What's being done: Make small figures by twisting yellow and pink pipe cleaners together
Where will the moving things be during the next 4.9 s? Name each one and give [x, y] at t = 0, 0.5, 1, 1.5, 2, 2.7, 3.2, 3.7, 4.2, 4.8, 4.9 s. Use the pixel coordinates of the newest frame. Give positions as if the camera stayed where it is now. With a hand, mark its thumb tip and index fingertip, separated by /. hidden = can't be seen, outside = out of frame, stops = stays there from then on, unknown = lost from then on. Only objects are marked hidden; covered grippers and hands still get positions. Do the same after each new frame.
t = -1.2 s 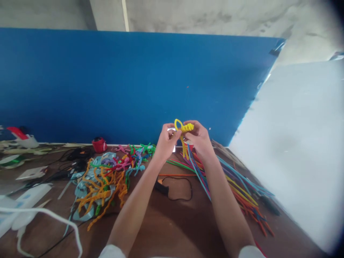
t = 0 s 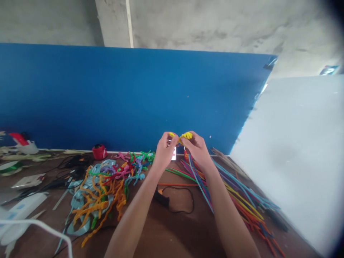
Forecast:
yellow pipe cleaner figure: [181, 138] [182, 140] [182, 143] [181, 142] [181, 139] [182, 138] [179, 140] [178, 141] [177, 142] [175, 143] [174, 144]
left hand: [178, 136]/[177, 138] [180, 137]/[178, 135] [178, 136]/[176, 135] [175, 135]/[173, 135] [170, 132]/[169, 134] [179, 135]/[179, 147] [167, 135]/[171, 137] [171, 133]/[176, 139] [165, 131]/[173, 137] [159, 131]/[167, 137] [158, 132]/[165, 139]
right hand: [182, 138]/[184, 141] [183, 139]/[186, 143] [185, 141]/[188, 146] [183, 143]/[186, 147] [182, 139]/[185, 144] [181, 141]/[183, 141] [179, 142]/[181, 141] [178, 144]/[178, 141] [178, 145]/[177, 142] [175, 147]/[174, 144] [175, 147]/[174, 144]

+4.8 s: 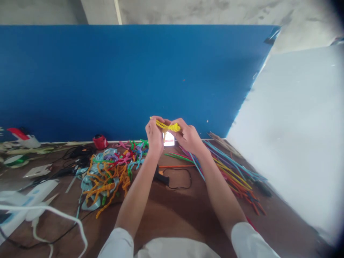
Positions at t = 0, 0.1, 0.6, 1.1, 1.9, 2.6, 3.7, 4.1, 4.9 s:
yellow pipe cleaner figure: [169, 128] [169, 128] [169, 129] [178, 121] [179, 120] [175, 123] [175, 121] [178, 120] [173, 123]
left hand: [154, 117]/[161, 122] [153, 118]/[160, 124] [152, 119]/[159, 123] [182, 127]/[180, 131] [181, 124]/[181, 126] [182, 125]/[183, 128] [175, 119]/[177, 129] [180, 123]/[182, 124] [177, 124]/[174, 126]
right hand: [170, 131]/[169, 128] [170, 131]/[169, 129] [170, 132]/[169, 129] [180, 121]/[181, 113] [183, 121]/[184, 124] [182, 123]/[183, 124] [184, 124]/[185, 124] [188, 120]/[188, 120] [183, 126]/[182, 124]

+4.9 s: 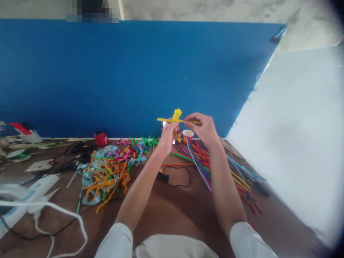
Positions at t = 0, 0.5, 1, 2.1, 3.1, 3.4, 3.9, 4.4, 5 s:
left hand: [179, 122]/[176, 123] [177, 116]/[179, 124] [175, 116]/[178, 126] [173, 115]/[176, 120] [174, 117]/[172, 117] stops
right hand: [185, 124]/[184, 122] [183, 124]/[182, 123] [183, 121]/[179, 122] [183, 120]/[184, 124] [184, 120]/[185, 124] [183, 123]/[184, 129] [185, 119]/[181, 117] [184, 122]/[174, 115] [181, 121]/[181, 122]

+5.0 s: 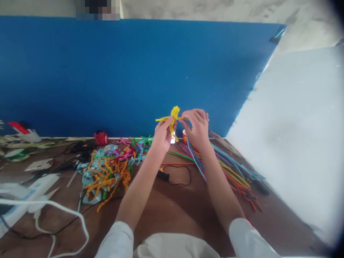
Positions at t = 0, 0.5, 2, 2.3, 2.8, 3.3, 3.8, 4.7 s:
right hand: [182, 120]/[181, 121] [185, 122]/[177, 121] [180, 126]/[175, 123] [181, 124]/[174, 122] [181, 124]/[176, 121] [190, 123]/[178, 119] [185, 122]/[176, 119] [180, 123]/[174, 121]

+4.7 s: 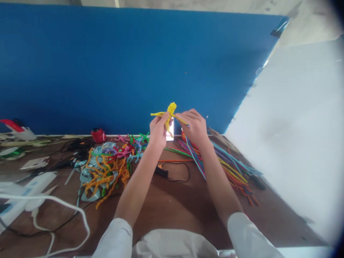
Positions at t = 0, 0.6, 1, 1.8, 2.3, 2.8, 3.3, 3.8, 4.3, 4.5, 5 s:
yellow pipe cleaner figure: [170, 115] [172, 114] [173, 114] [175, 116] [177, 117] [178, 116] [178, 116] [174, 114] stops
left hand: [170, 112]/[168, 115] [172, 111]/[170, 114] [173, 111]/[170, 114] [176, 113]/[174, 116] [178, 115]/[175, 117] [178, 114]/[175, 117] [177, 114]/[175, 118] [173, 112]/[171, 115] stops
right hand: [179, 120]/[173, 118] [181, 120]/[176, 120] [181, 122]/[176, 121] [180, 119]/[178, 122] [186, 122]/[179, 124] [182, 122]/[178, 122] [183, 121]/[178, 122] [180, 120]/[178, 122] [181, 119]/[177, 120] [181, 118]/[176, 118] [182, 119]/[175, 118]

